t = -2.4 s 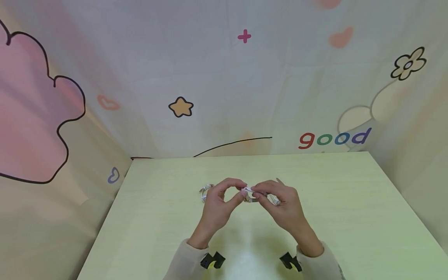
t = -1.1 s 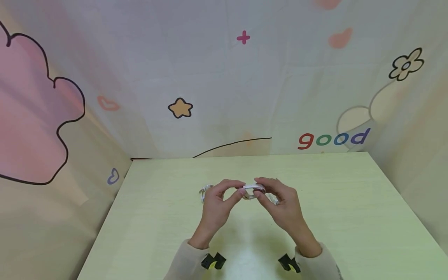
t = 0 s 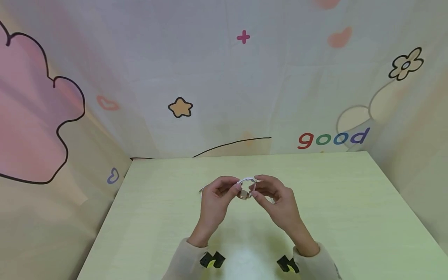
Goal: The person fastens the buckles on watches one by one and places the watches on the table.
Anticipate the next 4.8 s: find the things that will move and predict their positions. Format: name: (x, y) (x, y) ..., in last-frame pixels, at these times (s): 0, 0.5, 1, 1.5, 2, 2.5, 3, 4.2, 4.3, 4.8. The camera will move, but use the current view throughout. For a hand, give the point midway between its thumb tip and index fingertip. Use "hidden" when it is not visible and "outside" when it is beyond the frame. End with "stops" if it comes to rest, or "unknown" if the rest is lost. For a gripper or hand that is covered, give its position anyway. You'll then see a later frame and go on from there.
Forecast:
small round-faced watch with white strap: (246, 187) (247, 189) (245, 189) (251, 196) (248, 198) (248, 197) (242, 194) (235, 191) stops
left hand: (242, 182) (242, 181) (240, 183) (243, 188) (246, 189) (248, 192) (239, 185) (230, 183) stops
right hand: (255, 183) (254, 184) (253, 183) (250, 183) (248, 185) (248, 185) (248, 185) (239, 184) stops

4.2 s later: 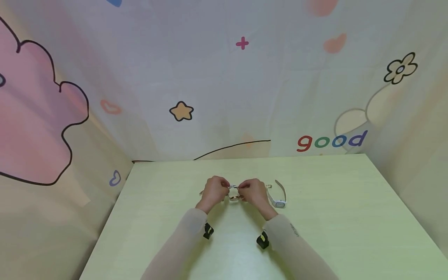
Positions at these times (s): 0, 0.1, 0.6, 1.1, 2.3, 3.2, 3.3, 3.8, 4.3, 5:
larger white watch with white strap: (279, 201) (279, 201) (279, 201) (279, 201) (279, 201) (276, 204) (276, 204) (273, 201) (264, 191) hidden
left hand: (230, 185) (230, 186) (230, 186) (233, 179) (261, 178) (266, 190) (267, 190) (267, 182) (263, 175) (256, 172)
right hand: (239, 186) (240, 187) (241, 188) (248, 181) (286, 181) (282, 187) (282, 187) (280, 182) (275, 178) (266, 176)

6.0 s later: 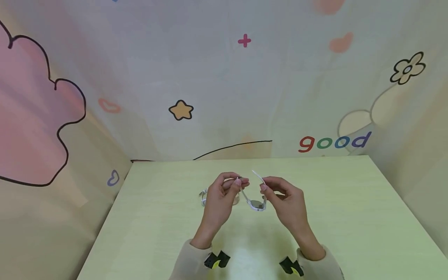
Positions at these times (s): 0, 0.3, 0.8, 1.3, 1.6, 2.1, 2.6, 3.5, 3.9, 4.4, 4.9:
left hand: (243, 176) (243, 178) (243, 177) (242, 179) (243, 180) (244, 177) (247, 179) (245, 178) (251, 182) (246, 179) (246, 182)
right hand: (261, 181) (261, 182) (259, 184) (256, 187) (256, 188) (255, 186) (255, 187) (254, 189) stops

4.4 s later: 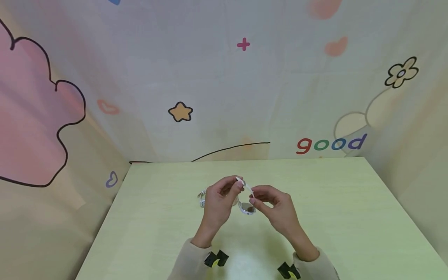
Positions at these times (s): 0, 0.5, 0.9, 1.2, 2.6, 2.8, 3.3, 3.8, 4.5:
larger white watch with white strap: (246, 204) (248, 204) (248, 202) (248, 201) (240, 192) (239, 187) (246, 186) stops
left hand: (244, 180) (245, 183) (245, 182) (247, 183) (246, 185) (245, 186) (247, 187) stops
right hand: (251, 192) (250, 191) (249, 191) (249, 190) (254, 180) (251, 182) (252, 179) (254, 180) (257, 180)

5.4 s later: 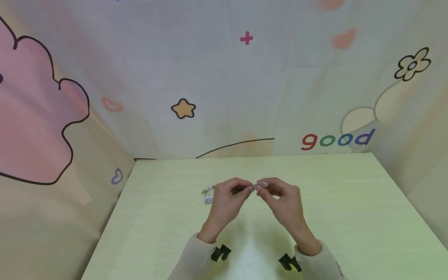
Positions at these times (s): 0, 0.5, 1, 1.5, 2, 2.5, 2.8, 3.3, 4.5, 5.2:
larger white watch with white strap: (256, 186) (249, 192) (246, 199) (259, 201) (260, 201) (253, 197) (251, 195) (246, 191) (248, 193) (250, 195)

